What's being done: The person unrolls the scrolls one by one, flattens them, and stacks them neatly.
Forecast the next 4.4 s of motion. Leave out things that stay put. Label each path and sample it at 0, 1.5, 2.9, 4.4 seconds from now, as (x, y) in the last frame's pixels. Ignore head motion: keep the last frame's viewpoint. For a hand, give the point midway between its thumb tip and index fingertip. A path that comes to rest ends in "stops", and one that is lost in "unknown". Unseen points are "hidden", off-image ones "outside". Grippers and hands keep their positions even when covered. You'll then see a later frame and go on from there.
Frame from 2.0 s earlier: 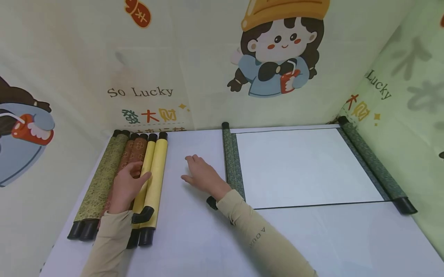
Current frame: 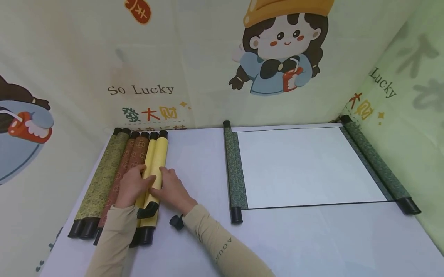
yellow scroll with black end caps: (153, 184) (156, 182) (160, 185) (180, 173)
left hand: (145, 172) (152, 172) (159, 168) (184, 165)
right hand: (152, 179) (156, 179) (169, 173) (194, 169)

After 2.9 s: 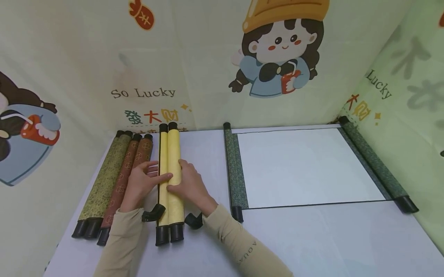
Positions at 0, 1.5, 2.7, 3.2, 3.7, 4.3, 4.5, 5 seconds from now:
yellow scroll with black end caps: (169, 178) (192, 174) (208, 174) (211, 175) (212, 174) (213, 176) stops
left hand: (162, 169) (185, 166) (201, 167) (200, 169) (198, 169) (196, 172) stops
right hand: (171, 174) (196, 169) (211, 170) (219, 168) (224, 169) (223, 170) (223, 170) (228, 171)

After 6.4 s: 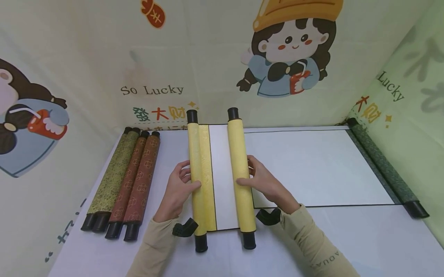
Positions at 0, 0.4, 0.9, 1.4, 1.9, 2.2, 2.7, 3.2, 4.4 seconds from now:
left hand: (195, 173) (192, 173) (191, 173) (188, 173) (185, 174) (184, 174) (182, 174) (181, 175) (178, 175)
right hand: (237, 170) (238, 169) (242, 168) (243, 168) (246, 167) (250, 166) (251, 166) (253, 165) (255, 164)

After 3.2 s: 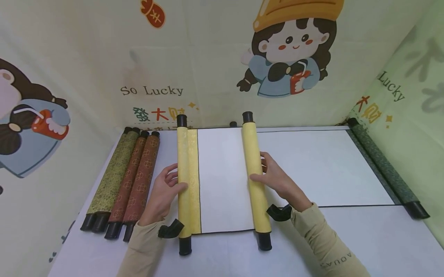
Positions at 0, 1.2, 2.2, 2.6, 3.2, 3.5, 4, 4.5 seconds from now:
left hand: (181, 175) (178, 175) (177, 172) (175, 172) (176, 173) (173, 173) (171, 172) (168, 172)
right hand: (253, 165) (255, 164) (256, 167) (261, 160) (264, 160) (270, 158) (274, 156) (279, 158)

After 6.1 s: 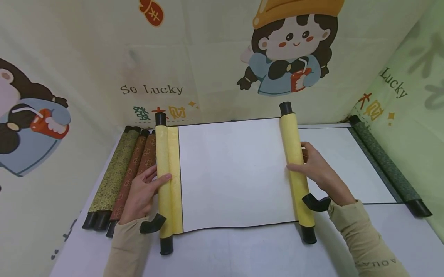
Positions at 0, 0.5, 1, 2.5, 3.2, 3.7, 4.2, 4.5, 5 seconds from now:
yellow scroll with black end caps: (230, 173) (232, 173) (231, 175) (232, 176) (234, 176) (235, 176) stops
left hand: (162, 170) (161, 170) (158, 171) (153, 171) (152, 172) (149, 172) (149, 172) (146, 172) (145, 172)
right hand: (292, 155) (297, 155) (299, 155) (307, 153) (313, 152) (316, 151) (319, 151) (325, 151) (327, 147)

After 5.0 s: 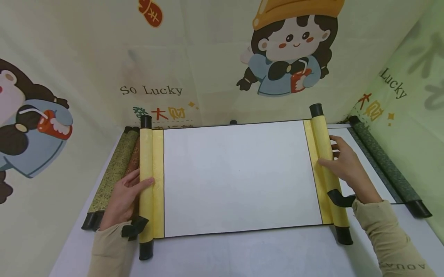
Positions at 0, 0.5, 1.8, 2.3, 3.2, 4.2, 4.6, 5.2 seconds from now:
yellow scroll with black end caps: (238, 176) (239, 176) (255, 173) (271, 171) (296, 166) (303, 173) stops
left hand: (145, 173) (144, 174) (160, 172) (178, 166) (209, 161) (225, 165) (226, 163) (228, 160)
right hand: (326, 148) (329, 147) (350, 143) (367, 140) (386, 135) (385, 145) (382, 147) (378, 148)

